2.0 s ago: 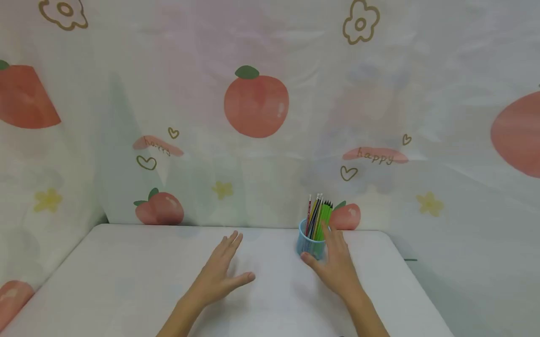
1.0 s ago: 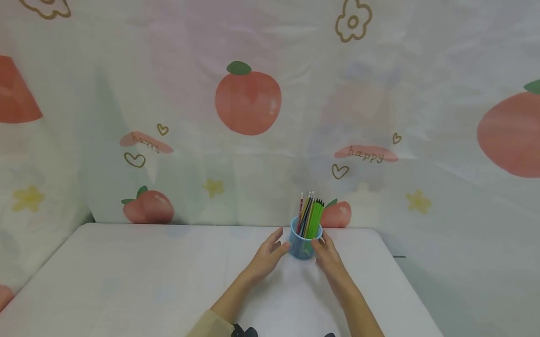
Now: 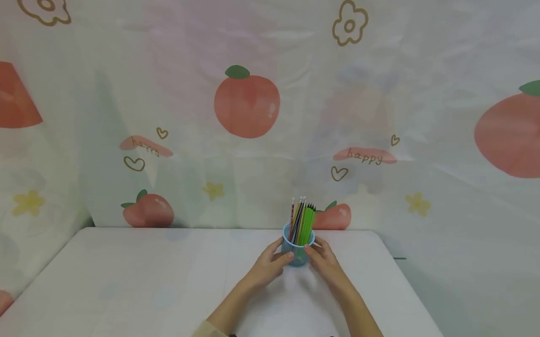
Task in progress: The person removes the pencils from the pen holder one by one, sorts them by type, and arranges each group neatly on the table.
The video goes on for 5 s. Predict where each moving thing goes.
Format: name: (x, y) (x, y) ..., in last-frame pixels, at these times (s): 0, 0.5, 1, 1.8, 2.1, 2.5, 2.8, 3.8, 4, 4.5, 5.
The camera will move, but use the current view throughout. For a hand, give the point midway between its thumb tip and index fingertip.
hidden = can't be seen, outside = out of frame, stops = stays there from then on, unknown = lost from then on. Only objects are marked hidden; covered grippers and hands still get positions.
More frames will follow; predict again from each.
blue mesh pen holder: (298, 245) (289, 250) (279, 256) (264, 267) (259, 273) (254, 280) (253, 283) stops
green pencil with black tip: hidden hidden hidden hidden hidden hidden hidden (262, 256) (263, 257) (270, 252) (277, 249)
left hand: (298, 243) (289, 250) (278, 259) (262, 262) (258, 265) (253, 271) (254, 273) stops
right hand: (317, 241) (308, 243) (300, 248) (286, 258) (282, 263) (278, 270) (276, 273) (271, 255) (272, 254) (280, 244) (287, 239)

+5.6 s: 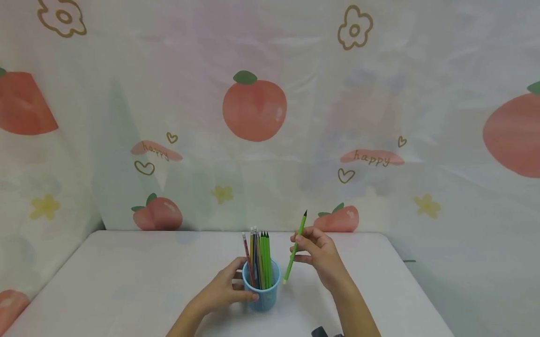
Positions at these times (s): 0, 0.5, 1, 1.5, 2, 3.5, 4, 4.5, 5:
green pencil with black tip: (295, 247) (296, 257) (290, 267) (287, 280) (289, 285) (286, 291) stops
right hand: (304, 237) (305, 240) (298, 249) (294, 262) (296, 267) (287, 254) (278, 254) stops

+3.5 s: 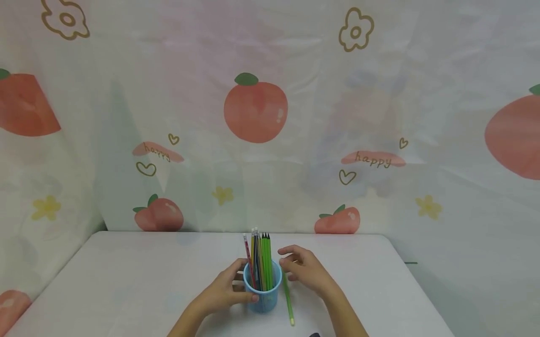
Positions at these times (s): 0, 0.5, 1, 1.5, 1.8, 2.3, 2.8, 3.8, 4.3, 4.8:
green pencil with black tip: hidden (269, 260) (271, 263) (274, 263) (274, 263) (276, 261) (277, 260) (286, 250) (295, 246) (299, 249)
right hand: (288, 255) (279, 255) (282, 258) (282, 257) (283, 255) (285, 253) (288, 250) (297, 239) (307, 235) (310, 235)

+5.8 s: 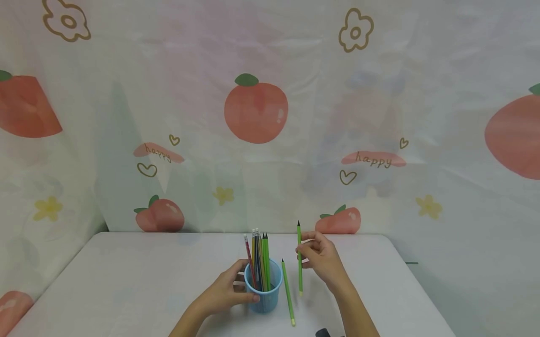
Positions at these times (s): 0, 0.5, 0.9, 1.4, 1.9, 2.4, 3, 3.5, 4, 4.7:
green pencil with black tip: (300, 258) (300, 263) (300, 266) (301, 268) (299, 276) (299, 281) (299, 286) (291, 292) stops
right hand: (308, 242) (307, 247) (308, 248) (308, 249) (305, 255) (305, 260) (304, 265) (303, 267) (295, 261) (277, 253)

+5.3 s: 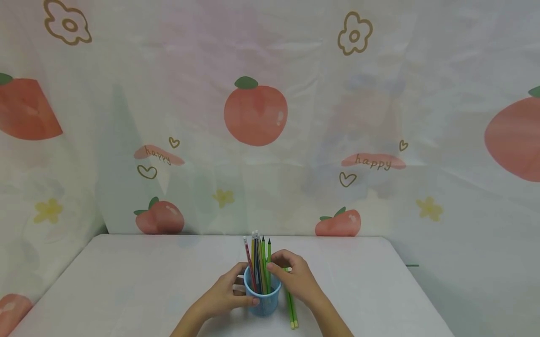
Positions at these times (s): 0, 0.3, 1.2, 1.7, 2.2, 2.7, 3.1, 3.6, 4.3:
green pencil with black tip: (269, 265) (271, 265) (276, 263) (279, 259) (283, 256) (288, 253) (292, 249) (297, 245) (297, 252)
right hand: (277, 261) (279, 261) (286, 255) (289, 252) (292, 248) (298, 246) (303, 244) stops

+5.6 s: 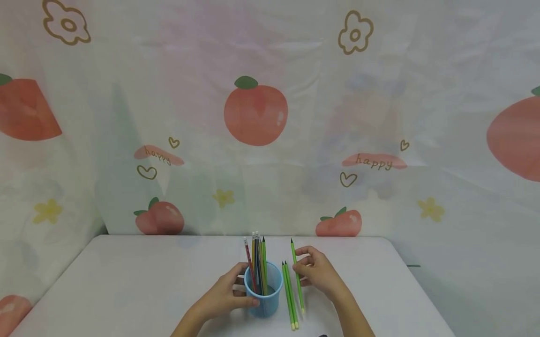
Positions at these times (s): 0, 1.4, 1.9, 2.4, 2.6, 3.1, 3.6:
green pencil with black tip: (298, 276) (297, 299) stops
green pencil with black tip: (264, 264) (264, 264) (264, 264) (264, 264) (267, 265) (275, 265) (272, 264)
right hand: (303, 258) (306, 274) (288, 257) (275, 254) (278, 251) (281, 253) (282, 258)

